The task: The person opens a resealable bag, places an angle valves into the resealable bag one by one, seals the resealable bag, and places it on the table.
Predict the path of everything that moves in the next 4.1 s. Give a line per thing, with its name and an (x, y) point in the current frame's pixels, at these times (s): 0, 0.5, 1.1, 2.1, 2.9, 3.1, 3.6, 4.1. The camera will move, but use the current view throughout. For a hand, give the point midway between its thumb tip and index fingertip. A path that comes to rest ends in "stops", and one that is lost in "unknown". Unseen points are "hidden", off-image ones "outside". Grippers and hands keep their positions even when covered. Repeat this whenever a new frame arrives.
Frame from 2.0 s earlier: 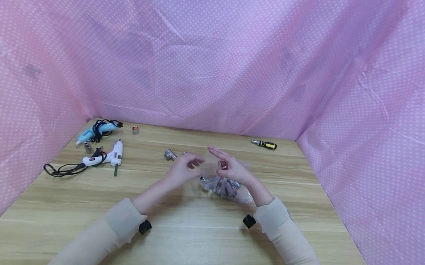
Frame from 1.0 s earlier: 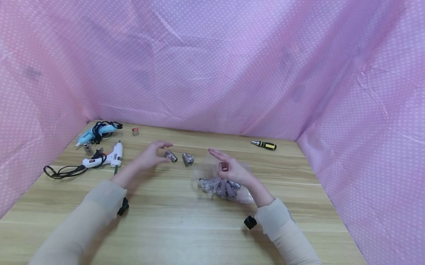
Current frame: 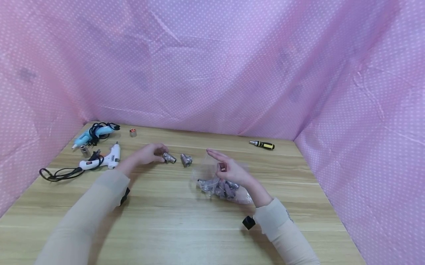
chrome angle valve: (169, 158) (169, 160) (169, 158) (195, 171) (210, 176) stops
left hand: (164, 156) (165, 158) (167, 159) (192, 173) (198, 173) (194, 167) (185, 160) (182, 161)

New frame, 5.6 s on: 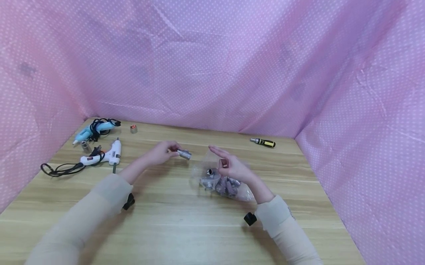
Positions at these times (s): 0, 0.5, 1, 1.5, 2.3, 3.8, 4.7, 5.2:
clear resealable plastic bag: (225, 182) (225, 181) (225, 182) (226, 182) (224, 182) (226, 177) (218, 163) (208, 168)
chrome angle valve: (184, 154) (193, 162) (206, 175) (213, 178) hidden hidden hidden hidden
left hand: (178, 153) (187, 161) (202, 174) (208, 178) (203, 153) (207, 152) (198, 130) (184, 134)
right hand: (211, 160) (211, 160) (210, 161) (211, 160) (211, 161) (191, 195) (252, 154) (237, 148)

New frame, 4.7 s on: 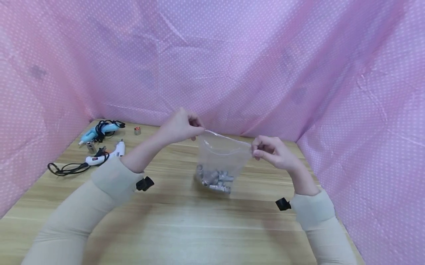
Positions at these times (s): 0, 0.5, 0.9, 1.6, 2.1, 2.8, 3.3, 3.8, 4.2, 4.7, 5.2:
clear resealable plastic bag: (220, 163) (210, 169) (210, 159) (213, 159) (212, 161) (212, 162) (212, 161) (211, 161) (211, 162) (211, 161) (206, 160)
left hand: (201, 132) (186, 136) (186, 136) (190, 138) (196, 139) (196, 139) (194, 137) (194, 137) (197, 139) (194, 137) (186, 135)
right hand: (252, 155) (238, 149) (236, 136) (241, 136) (203, 136) (202, 140) (211, 141) (216, 141) (218, 141) (227, 140) (233, 141)

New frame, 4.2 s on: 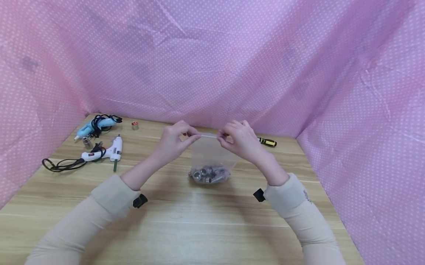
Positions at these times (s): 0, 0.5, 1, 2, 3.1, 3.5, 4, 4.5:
left hand: (197, 137) (193, 135) (185, 132) (185, 135) (195, 171) (190, 173) (184, 167) (189, 176)
right hand: (218, 138) (227, 138) (234, 139) (242, 140) (247, 132) (243, 135) (228, 137) (221, 149)

